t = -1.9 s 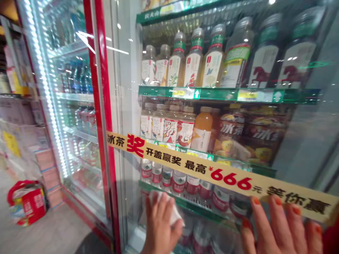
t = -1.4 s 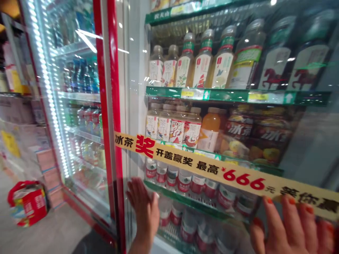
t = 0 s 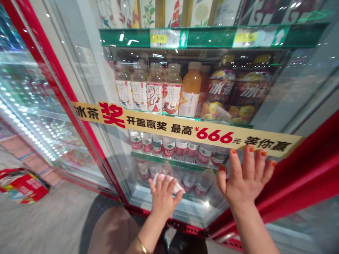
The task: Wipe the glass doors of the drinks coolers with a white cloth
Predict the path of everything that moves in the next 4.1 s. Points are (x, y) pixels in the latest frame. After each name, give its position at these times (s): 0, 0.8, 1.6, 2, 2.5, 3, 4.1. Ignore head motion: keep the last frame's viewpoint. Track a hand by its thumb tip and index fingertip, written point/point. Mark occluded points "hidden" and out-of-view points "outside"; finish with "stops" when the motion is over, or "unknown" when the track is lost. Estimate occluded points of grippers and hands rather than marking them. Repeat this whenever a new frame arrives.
white cloth: (167, 185) (118, 150) (121, 160) (126, 158) (117, 135) (115, 115) (134, 97)
left hand: (179, 187)/(176, 175) (133, 153)/(112, 143) (133, 157)/(114, 148) (139, 160)/(130, 148) (130, 138)/(121, 120) (130, 116)/(108, 89) (141, 102)/(115, 63)
right hand: (220, 166)/(231, 152) (143, 154)/(129, 136) (143, 153)/(130, 135) (142, 153)/(131, 133) (147, 151)/(135, 130) (160, 127)/(160, 97) (197, 126)/(219, 89)

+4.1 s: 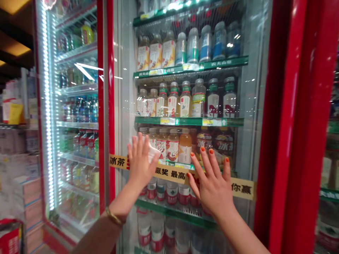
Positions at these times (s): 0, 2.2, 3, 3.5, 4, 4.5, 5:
white cloth: (150, 152) hidden (168, 219) (167, 216) (155, 204) (140, 191) (154, 196)
right hand: (188, 172)/(193, 153) (201, 210)/(205, 194) (206, 221)/(211, 208) (206, 221)/(212, 207) (207, 222)/(211, 207) (207, 224)/(212, 209) (207, 225)/(213, 210)

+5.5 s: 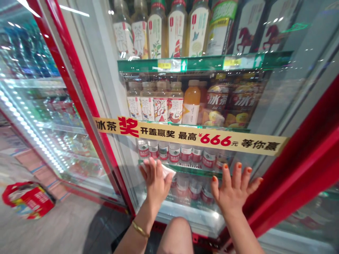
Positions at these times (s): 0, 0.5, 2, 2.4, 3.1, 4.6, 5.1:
white cloth: (163, 171) (160, 171) (162, 139) (168, 156) (220, 146) (223, 125) (192, 142)
left hand: (161, 170)/(149, 158) (161, 168)/(149, 155) (175, 148)/(161, 131) (174, 156)/(169, 142) (219, 151)/(232, 132) (174, 143)/(180, 124) (157, 141)/(151, 123)
right hand: (212, 177)/(222, 166) (212, 176)/(222, 165) (214, 176)/(225, 166) (213, 177)/(223, 167) (225, 185)/(237, 172) (200, 145)/(204, 122) (182, 154)/(178, 135)

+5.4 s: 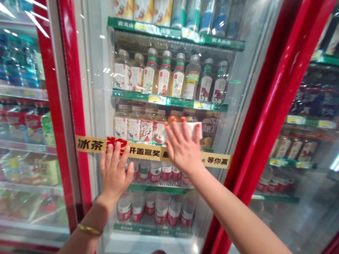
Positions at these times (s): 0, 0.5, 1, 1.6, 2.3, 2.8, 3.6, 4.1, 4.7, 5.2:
white cloth: (184, 131) (152, 139) (133, 144) (183, 126) (192, 165) (205, 178) (186, 197) (200, 185) (191, 155) (152, 148)
right hand: (169, 152)/(165, 135) (144, 157)/(133, 142) (129, 157)/(109, 143) (161, 135)/(157, 116) (179, 171)/(176, 156) (184, 182)/(182, 170) (172, 197)/(179, 185) (187, 186)/(194, 174) (175, 166)/(181, 152) (146, 163)/(139, 148)

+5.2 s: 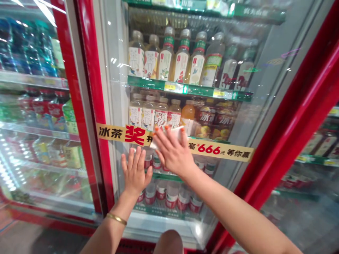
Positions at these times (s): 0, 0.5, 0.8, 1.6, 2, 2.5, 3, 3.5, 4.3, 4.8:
white cloth: (169, 138) (156, 150) (160, 124) (208, 148) (210, 171) (227, 168) (220, 162) (212, 155) (239, 144) (229, 134)
left hand: (151, 165)/(145, 152) (141, 171)/(131, 161) (138, 176)/(128, 165) (139, 175)/(128, 165) (151, 176)/(143, 165) (165, 171)/(165, 161) (164, 173)/(164, 162) (164, 173)/(164, 161) (164, 172)/(165, 161) (186, 149)/(197, 133)
right hand: (163, 152)/(156, 137) (147, 168)/(137, 153) (145, 145)/(138, 128) (184, 155)/(182, 141) (195, 174)/(193, 164) (208, 171)/(213, 160) (207, 170)/(221, 159) (192, 164)/(197, 150) (215, 148)/(231, 133) (212, 145)/(223, 127)

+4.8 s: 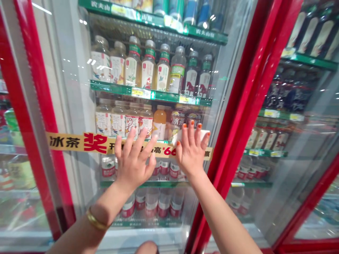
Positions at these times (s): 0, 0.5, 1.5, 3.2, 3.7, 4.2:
white cloth: (190, 137) (185, 128) (173, 140) hidden hidden (191, 209)
left hand: (151, 155)/(155, 139) (160, 145)/(161, 127) (143, 143)/(141, 124) stops
right hand: (178, 148)/(183, 131) (178, 140)/(182, 122) (161, 151)/(157, 133) unknown

